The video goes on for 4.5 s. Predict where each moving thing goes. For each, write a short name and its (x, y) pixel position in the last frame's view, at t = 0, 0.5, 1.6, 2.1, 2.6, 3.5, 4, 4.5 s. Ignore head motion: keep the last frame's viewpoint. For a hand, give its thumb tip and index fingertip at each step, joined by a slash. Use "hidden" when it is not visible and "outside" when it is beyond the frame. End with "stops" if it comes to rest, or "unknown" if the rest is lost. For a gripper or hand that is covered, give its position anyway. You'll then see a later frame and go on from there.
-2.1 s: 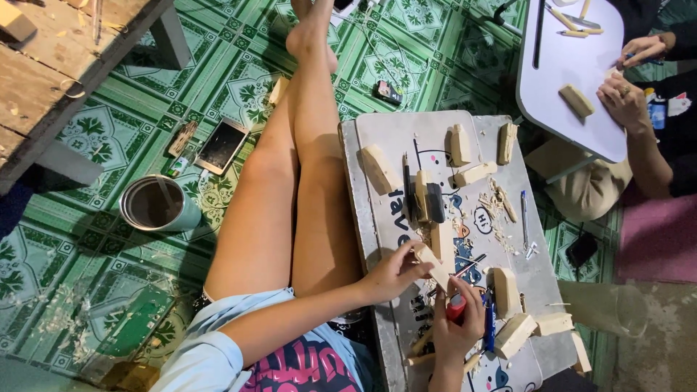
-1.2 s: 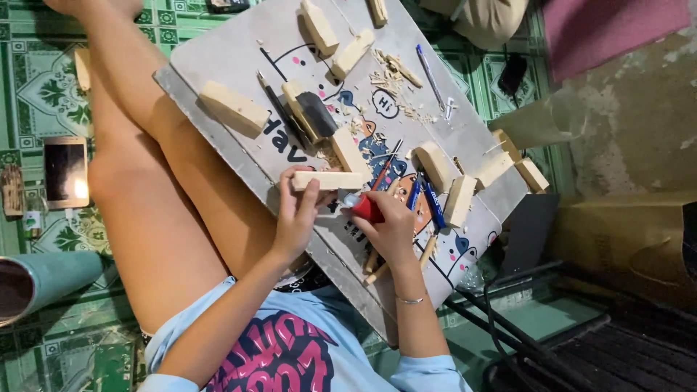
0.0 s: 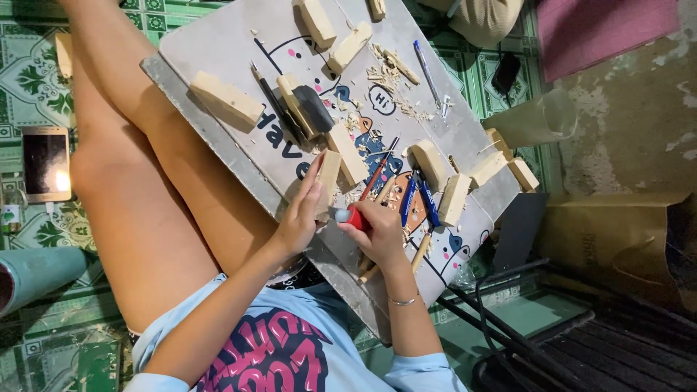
pale rectangular wooden block: (326, 183) (327, 183) (337, 197) (331, 188) (332, 192) (341, 204) (337, 201) (328, 198)
red-handled carving knife: (351, 217) (345, 216) (369, 198) (347, 213) (350, 209) (402, 194) (391, 202) (351, 222)
left hand: (318, 184)/(324, 152) (315, 182)/(325, 157) (327, 192)/(345, 165) (321, 186)/(334, 161) (322, 187)/(337, 164) (330, 200)/(350, 171) (326, 200)/(335, 173) (317, 195)/(326, 161)
right hand: (337, 224)/(348, 211) (330, 223)/(348, 214) (355, 202)/(368, 206) (333, 218)/(350, 218) (335, 214)/(353, 215) (396, 185)/(387, 200) (379, 195)/(379, 203) (335, 229)/(348, 219)

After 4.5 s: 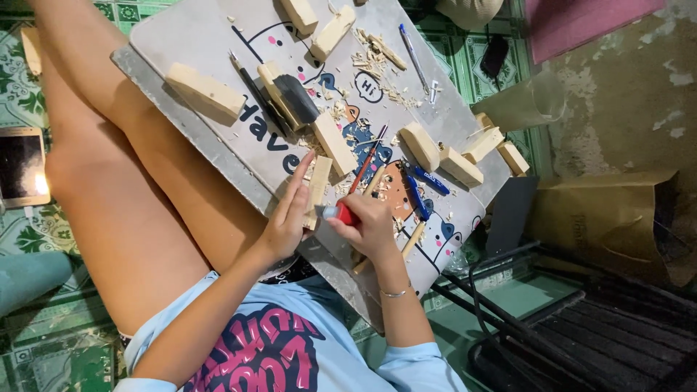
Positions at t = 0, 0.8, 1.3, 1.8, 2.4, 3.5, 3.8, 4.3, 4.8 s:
pale rectangular wooden block: (316, 191) (327, 202) (315, 188) (316, 189) (319, 191) (320, 194) (326, 204) (310, 193) (299, 184)
red-handled carving knife: (341, 213) (365, 187) (334, 219) (332, 216) (338, 208) (345, 198) (396, 179) (341, 214) (359, 207)
left hand: (304, 187)/(313, 152) (317, 200)/(331, 165) (305, 182)/(321, 154) (303, 184)/(321, 160) (306, 192)/(327, 165) (306, 192)/(327, 165) (310, 201)/(332, 178) (302, 194)/(309, 158) (295, 192)/(285, 158)
right hand: (325, 222)/(338, 211) (352, 189)/(368, 183) (322, 225)/(337, 221) (316, 222)/(336, 216) (322, 212)/(340, 211) (329, 201)/(348, 206) (386, 178)/(384, 190) (352, 200)/(346, 223) (372, 196)/(359, 217)

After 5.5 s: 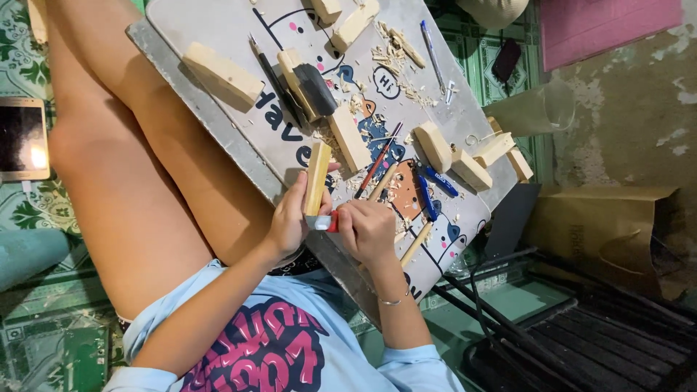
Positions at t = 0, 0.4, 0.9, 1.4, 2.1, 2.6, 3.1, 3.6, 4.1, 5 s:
pale rectangular wooden block: (317, 180) (320, 181) (326, 183) (334, 196) (318, 179) (318, 178) (317, 178) (320, 179) (320, 176) (322, 183)
red-handled carving knife: (329, 222) (327, 224) (332, 217) (357, 192) (328, 219) (328, 221) (325, 218) (345, 210) (331, 222) (331, 219)
left hand: (300, 172)/(339, 163) (307, 177)/(328, 161) (309, 180)/(327, 164) (326, 185)/(348, 169) (305, 169)/(321, 151) (304, 169)/(319, 148) (303, 170)/(319, 146) (304, 185)/(316, 158) (304, 172)/(320, 147) (305, 179)/(319, 157)
right hand: (341, 211)/(339, 225) (337, 211)/(341, 229) (348, 208)/(341, 220) (376, 189)/(360, 198) (339, 206)/(343, 231) (344, 206)/(343, 232) (342, 210)/(334, 222) (362, 200)/(353, 219) (346, 210)/(340, 228) (349, 209)/(339, 222)

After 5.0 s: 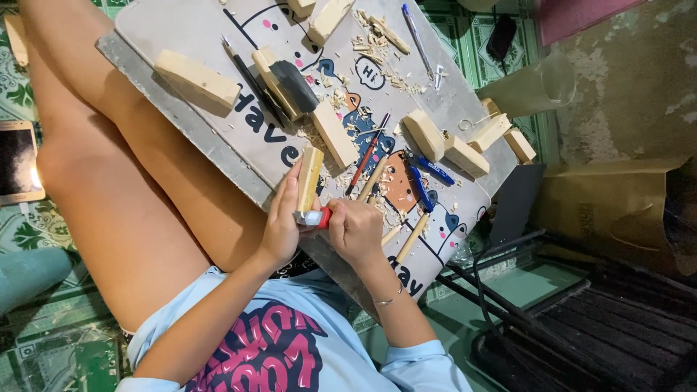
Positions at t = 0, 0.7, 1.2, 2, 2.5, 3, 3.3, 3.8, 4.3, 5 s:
pale rectangular wooden block: (308, 182) (316, 186) (340, 219) (300, 186) (290, 183) (292, 181) (280, 177) (280, 188) (282, 196) (267, 187)
red-handled carving knife: (320, 218) (327, 218) (370, 180) (341, 215) (339, 220) (325, 226) (337, 222) (352, 204) (342, 214) (318, 222)
left hand: (288, 180)/(304, 156) (295, 186)/(311, 161) (326, 209)/(348, 190) (289, 185)/(288, 151) (282, 188)/(284, 159) (285, 189)/(280, 156) (274, 184)/(265, 154) (302, 192)/(283, 180) (309, 207)/(299, 176) (261, 163)/(264, 173)
right hand: (337, 206)/(329, 220) (341, 204)/(338, 228) (388, 179)/(367, 198) (355, 199)/(342, 216) (352, 206)/(338, 218) (338, 213)/(336, 222) (351, 209)/(340, 219) (363, 208)/(348, 202) (325, 225)/(329, 193) (298, 233)/(323, 214)

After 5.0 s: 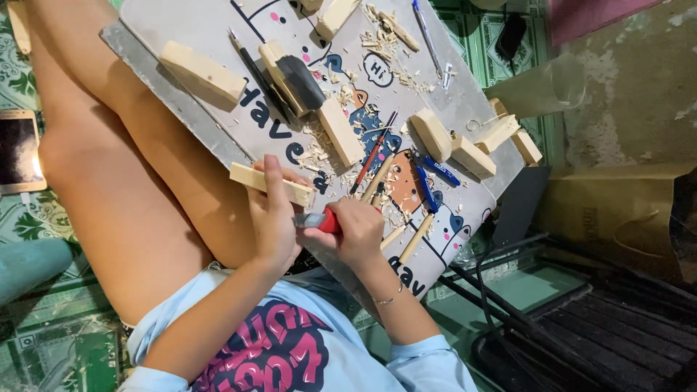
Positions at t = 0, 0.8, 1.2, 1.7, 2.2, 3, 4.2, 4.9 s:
pale rectangular wooden block: (271, 184) (273, 183) (276, 184) (274, 186) (272, 189) (262, 183) (316, 198) (308, 197)
red-handled carving knife: (322, 221) (325, 215) (324, 217) (328, 218) (330, 211) (338, 220) (383, 204) (369, 208)
left hand: (267, 160)/(269, 170) (267, 160)/(274, 167) (278, 161)/(270, 164) (275, 163)/(264, 165) (270, 163)/(257, 164) (256, 162)/(270, 162) (286, 195)/(302, 181) (301, 214)/(298, 183)
right hand: (302, 232)/(327, 213) (307, 224)/(330, 207) (308, 227)/(333, 211) (310, 229)/(333, 214) (314, 226)/(332, 208) (323, 236)/(342, 215) (351, 199)/(352, 189) (347, 197)/(341, 185)

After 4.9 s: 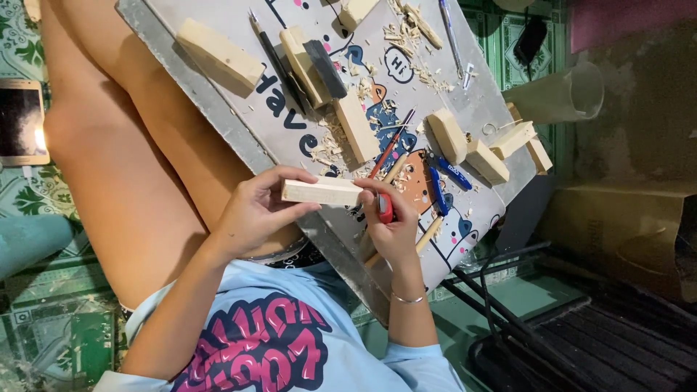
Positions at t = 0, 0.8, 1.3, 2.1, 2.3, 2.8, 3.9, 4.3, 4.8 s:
pale rectangular wooden block: (322, 192) (316, 191) (313, 184) (309, 182) (311, 182) (316, 190) (326, 170) (318, 183) (317, 183)
red-handled carving knife: (383, 207) (386, 196) (400, 194) (387, 192) (387, 191) (371, 224) (378, 207) (352, 207) (346, 210)
left hand: (315, 208)/(314, 177) (310, 211)/(308, 176) (298, 192)/(303, 171) (302, 195)/(300, 168) (304, 199)/(300, 169) (312, 209)/(299, 172) (326, 181)/(326, 155) (304, 172)/(320, 130) (306, 178)/(317, 130)
right hand: (362, 194)/(357, 182) (373, 183)/(366, 173) (378, 180)/(396, 175) (380, 194)/(395, 182) (378, 192)/(392, 177) (337, 214)/(350, 190) (359, 215)/(369, 179) (338, 216)/(347, 201) (331, 219)/(348, 203)

